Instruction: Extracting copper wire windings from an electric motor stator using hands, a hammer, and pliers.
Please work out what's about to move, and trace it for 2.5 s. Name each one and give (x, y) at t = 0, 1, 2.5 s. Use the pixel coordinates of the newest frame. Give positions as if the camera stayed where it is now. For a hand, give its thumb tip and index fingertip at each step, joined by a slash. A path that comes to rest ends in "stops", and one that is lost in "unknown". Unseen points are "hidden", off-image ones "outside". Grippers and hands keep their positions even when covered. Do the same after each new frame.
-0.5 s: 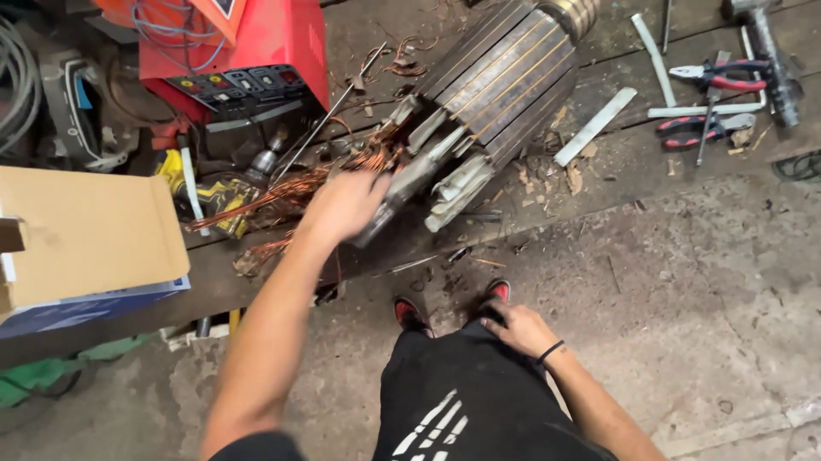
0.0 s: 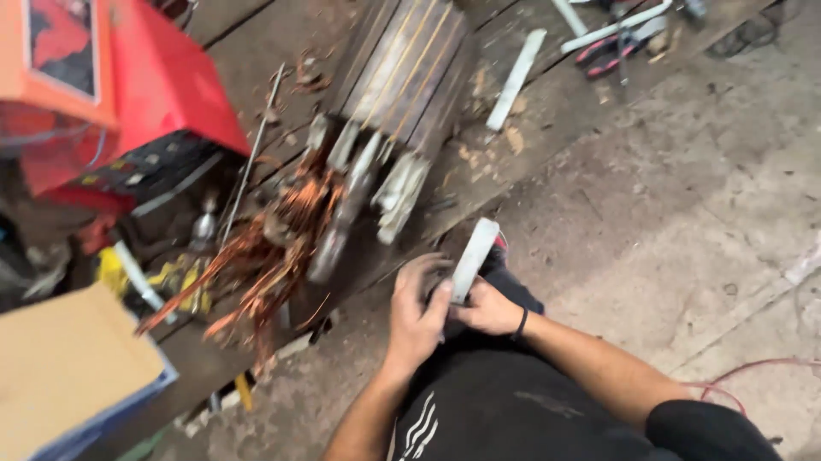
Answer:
white insulation strip: (473, 260) (553, 46) (553, 46)
white insulation strip: hidden (339, 181) (524, 81)
left hand: (443, 281)/(444, 266) (340, 207)/(332, 220) (344, 261)/(326, 259)
right hand: (443, 307)/(439, 289) (556, 161)/(551, 158) (539, 175)/(535, 171)

